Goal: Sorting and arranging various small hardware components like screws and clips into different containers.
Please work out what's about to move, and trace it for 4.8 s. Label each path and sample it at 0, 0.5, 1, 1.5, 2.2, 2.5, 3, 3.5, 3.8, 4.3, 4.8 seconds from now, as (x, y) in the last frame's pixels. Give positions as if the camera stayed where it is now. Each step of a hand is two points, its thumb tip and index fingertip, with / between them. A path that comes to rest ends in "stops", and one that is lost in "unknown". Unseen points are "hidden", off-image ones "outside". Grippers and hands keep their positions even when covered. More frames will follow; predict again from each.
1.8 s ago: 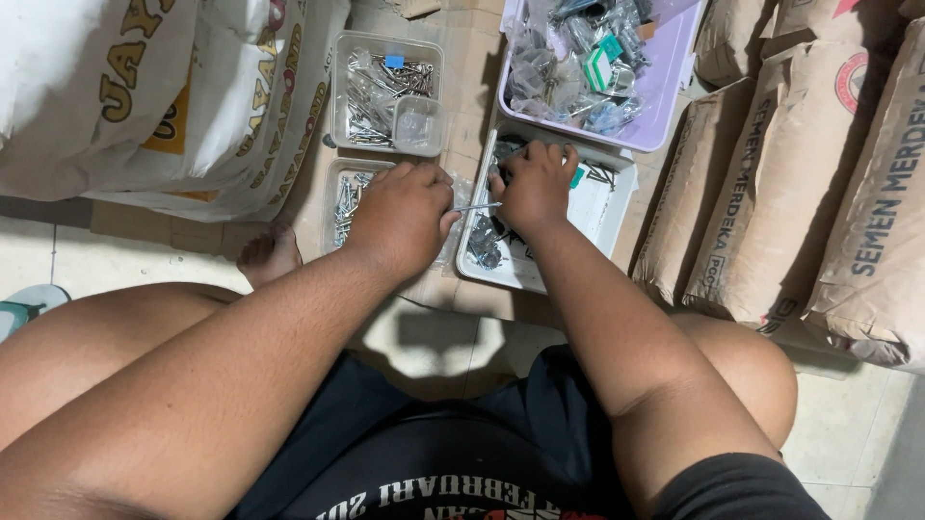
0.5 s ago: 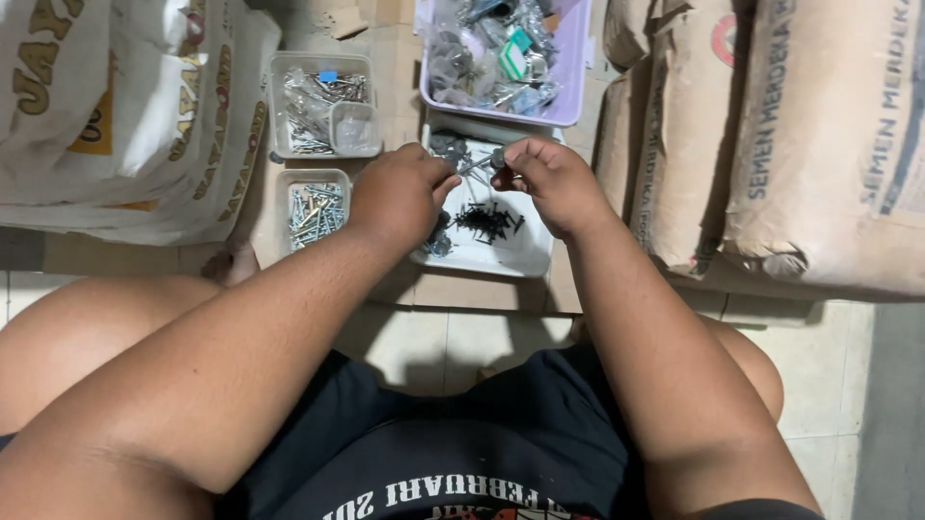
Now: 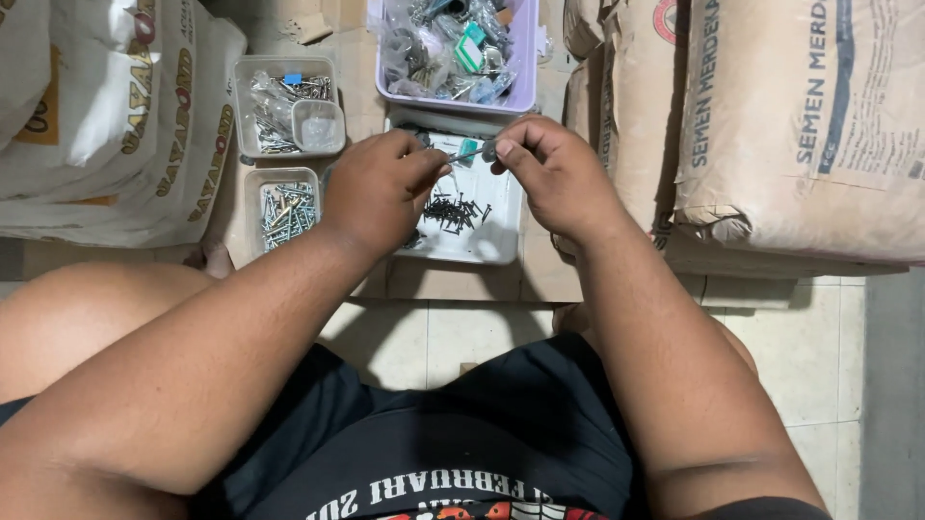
long silver nail: (462, 156) (467, 164) (467, 162) (473, 150) (475, 169) (473, 178) (479, 160) (466, 181) (464, 176) (463, 182) (467, 185)
dark gray washer: (490, 149) (495, 165) (488, 163) (500, 150) (494, 167) (485, 178) (488, 160) (476, 179) (479, 176) (479, 182) (468, 186)
left hand: (437, 168)/(440, 159) (440, 153)/(442, 155) (441, 155)/(441, 163) (438, 153)/(446, 148) (449, 168)/(451, 168) (455, 178)/(451, 178) (478, 200)/(478, 128) (479, 196)/(479, 159) (472, 200)/(482, 164) (479, 197)/(480, 175) (468, 198)/(464, 183)
right hand: (504, 146)/(494, 158) (507, 161)/(494, 170) (498, 160)/(486, 165) (499, 165)/(508, 121) (491, 182)/(499, 157) (487, 192)/(491, 169) (512, 168)/(515, 162) (498, 174)/(503, 192) (503, 169)/(499, 192) (497, 166)/(497, 192) (496, 180)/(499, 189)

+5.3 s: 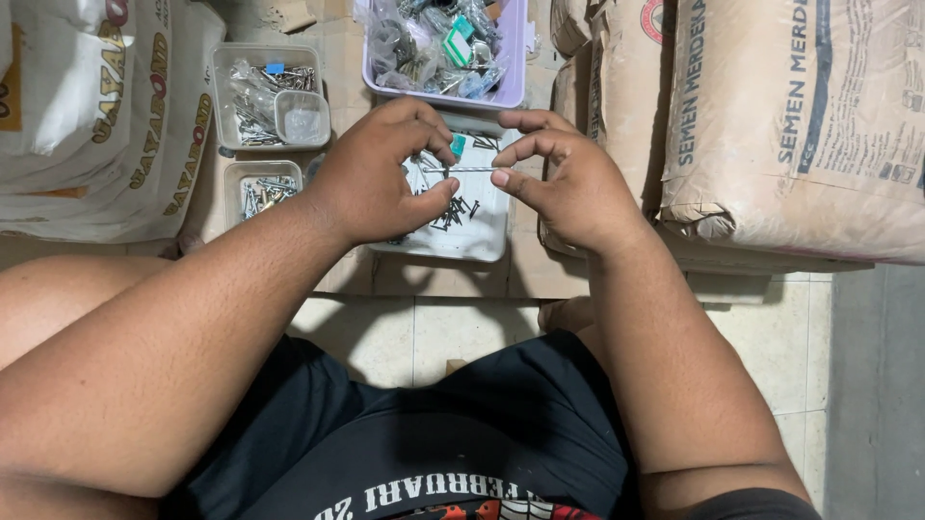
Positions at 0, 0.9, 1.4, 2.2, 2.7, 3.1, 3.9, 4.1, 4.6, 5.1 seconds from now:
long silver nail: (465, 170) (478, 166) (477, 164) (479, 155) (465, 162) (449, 161) (450, 154) (452, 156) hidden hidden
dark gray washer: (445, 172) (442, 167) (441, 165) (445, 145) (439, 141) (425, 141) hidden hidden hidden hidden
clear tub of screws with pink label: (264, 195) (264, 195) (264, 195) (264, 195) (264, 195) (264, 195) (264, 195) (264, 195) (264, 195) (248, 164)
left hand: (445, 181)/(443, 166) (439, 182)/(434, 165) (435, 180)/(433, 162) (438, 154)/(433, 140) (437, 146)/(440, 125) (424, 142)/(426, 130) (393, 268)/(410, 175) (389, 265)/(399, 176) (322, 215)/(320, 152) (296, 231)/(291, 162)
right hand: (493, 179)/(493, 163) (510, 177)/(517, 172) (510, 178)/(517, 172) (507, 167)/(510, 161) (487, 194)/(491, 181) (465, 187)/(469, 179) (467, 170)/(472, 167) (468, 170)/(474, 164) (465, 172)/(472, 153) (399, 183)/(397, 150)

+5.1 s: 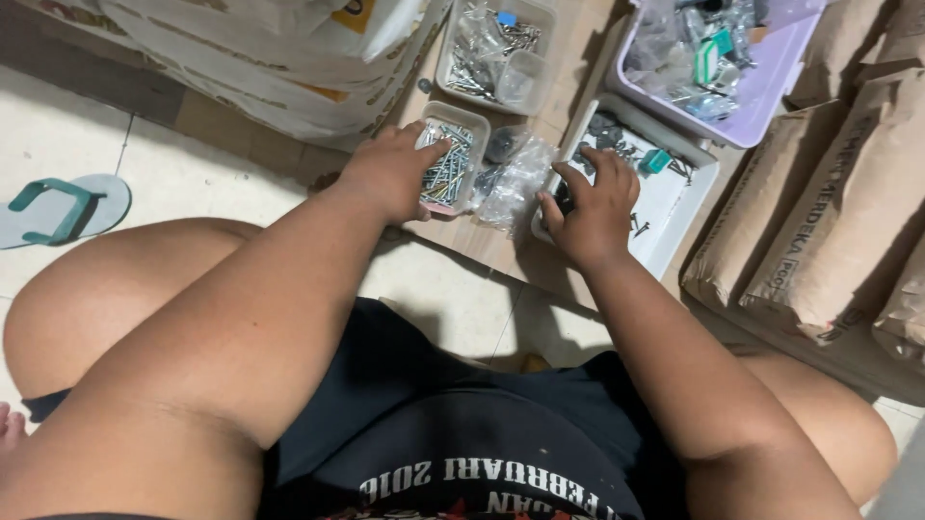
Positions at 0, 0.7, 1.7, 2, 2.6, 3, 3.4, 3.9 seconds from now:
clear tub of screws with pink label: (447, 159) (435, 160) (428, 152) (479, 145) (619, 171) (633, 185) (622, 207) (614, 209)
left hand: (429, 217)/(445, 145) (406, 163)/(411, 160) (372, 155)/(387, 139) (415, 151)/(425, 131) (520, 169)/(529, 149) (536, 184)/(530, 147) (553, 229)/(537, 173) (527, 228)/(527, 155)
right hand: (541, 198)/(557, 167) (562, 220)/(578, 196) (569, 221)/(590, 194) (569, 223)/(593, 194) (599, 218)/(617, 200) (608, 222)/(623, 204) (626, 240)/(631, 226) (636, 228)/(664, 210)

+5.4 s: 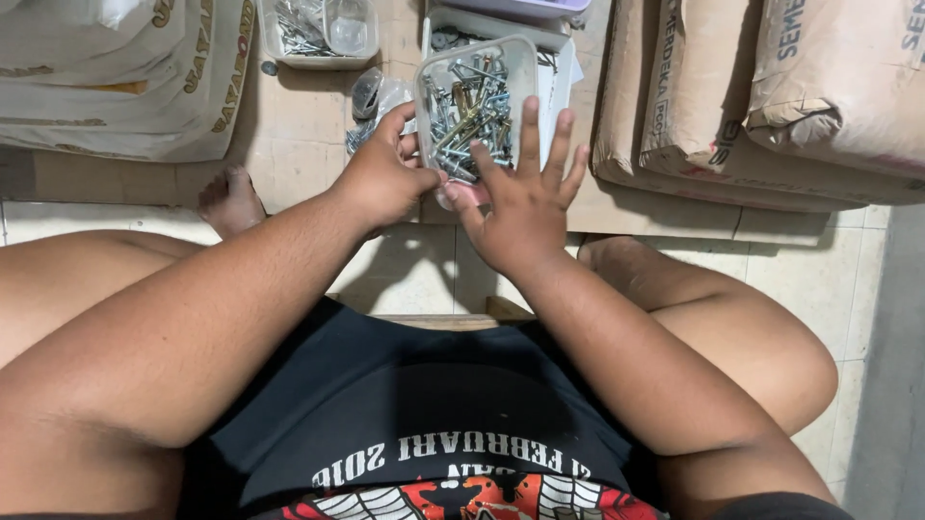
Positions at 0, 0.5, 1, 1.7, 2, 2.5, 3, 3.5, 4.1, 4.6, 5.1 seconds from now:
clear tub of screws with pink label: (476, 116) (481, 120) (481, 126) (481, 123) (476, 124) (470, 116) (455, 127) (381, 144) (356, 171) (349, 183) (332, 178)
left hand: (430, 182)/(418, 107) (443, 183)/(423, 107) (441, 186)/(427, 111) (447, 188)/(422, 112) (441, 190)/(421, 109) (431, 187)/(413, 109) (410, 191)/(402, 119) (342, 167)/(340, 128) (325, 179)/(324, 158) (330, 181)/(325, 179) (305, 168)/(306, 163)
right hand: (450, 191)/(479, 146) (446, 207)/(486, 174) (420, 234)/(450, 190) (422, 230)/(446, 190) (419, 238)/(444, 192) (412, 248)/(431, 213) (415, 250)/(428, 214) (463, 206)/(483, 168) (467, 196)/(492, 142) (416, 163)/(417, 114) (394, 137)/(408, 111)

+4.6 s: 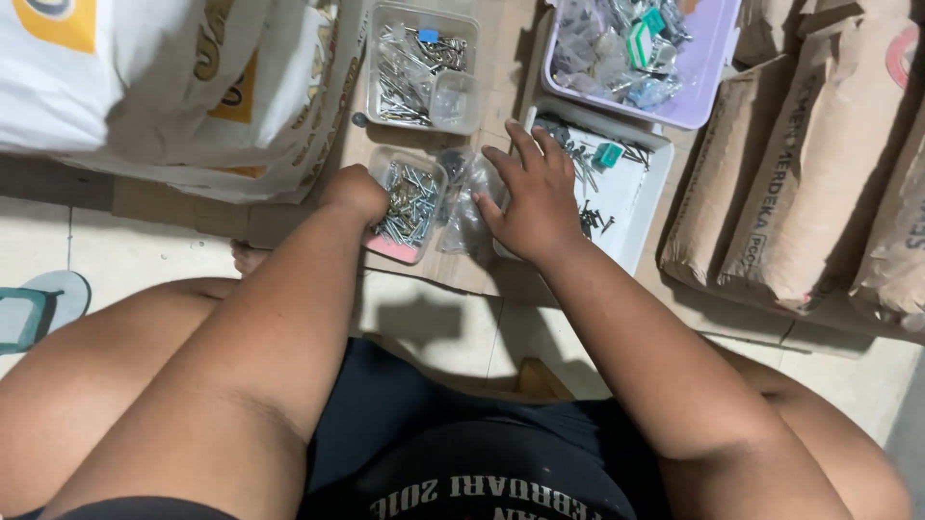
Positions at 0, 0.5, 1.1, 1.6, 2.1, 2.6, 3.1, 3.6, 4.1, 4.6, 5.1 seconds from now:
small clear plastic cup: (455, 100) (455, 100) (455, 100) (455, 100) (446, 61) stops
long silver nail: hidden hidden hidden hidden hidden hidden hidden hidden (533, 179) (592, 210) (581, 192)
left hand: (377, 196)/(369, 192) (356, 182)/(354, 176) (384, 145)/(373, 133) (425, 149)/(400, 134) (422, 150)/(392, 136) (418, 133)/(396, 130) (388, 118)/(376, 119) (378, 119)/(382, 120) (500, 187)/(518, 173) (538, 211)/(564, 196) (555, 203)/(561, 173)
right hand: (478, 197)/(487, 150) (458, 167)/(471, 141) (444, 165)/(453, 132) (444, 187)/(456, 151) (446, 151)/(462, 97) (450, 159)/(461, 105) (501, 209)/(509, 159) (557, 234)/(573, 176) (631, 253)/(637, 214) (611, 229)/(614, 214) (606, 210)/(598, 204)

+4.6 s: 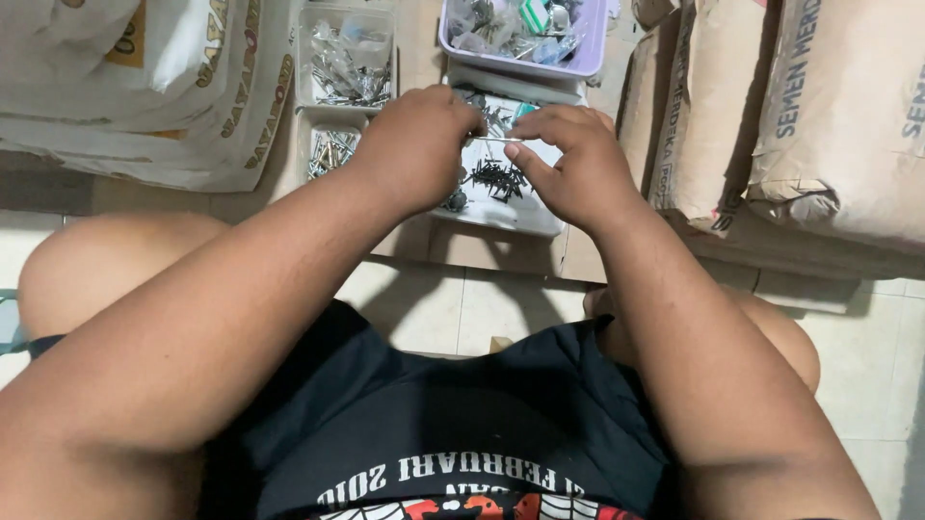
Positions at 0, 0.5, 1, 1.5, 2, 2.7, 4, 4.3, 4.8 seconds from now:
long silver nail: (496, 139) (485, 125) (452, 88) (439, 87) (444, 100) (445, 103) (529, 127) (536, 149) (531, 150)
dark gray washer: hidden hidden hidden hidden hidden (461, 174) (579, 141) (570, 149) (566, 149)
left hand: (447, 147)/(471, 132) (456, 133)/(460, 108) (428, 92)/(425, 74) (410, 93)/(407, 74) (419, 105)/(419, 88) (419, 107)/(420, 89) (487, 138)/(495, 115) (498, 156)/(506, 131) (500, 162)/(503, 135)
right hand: (514, 152)/(515, 138) (514, 141)/(509, 139) (486, 180)/(488, 172) (474, 183)/(477, 174) (471, 176)/(475, 175) (461, 181)/(469, 184) (593, 153)/(592, 135) (587, 162)/(585, 143) (582, 163)/(578, 143)

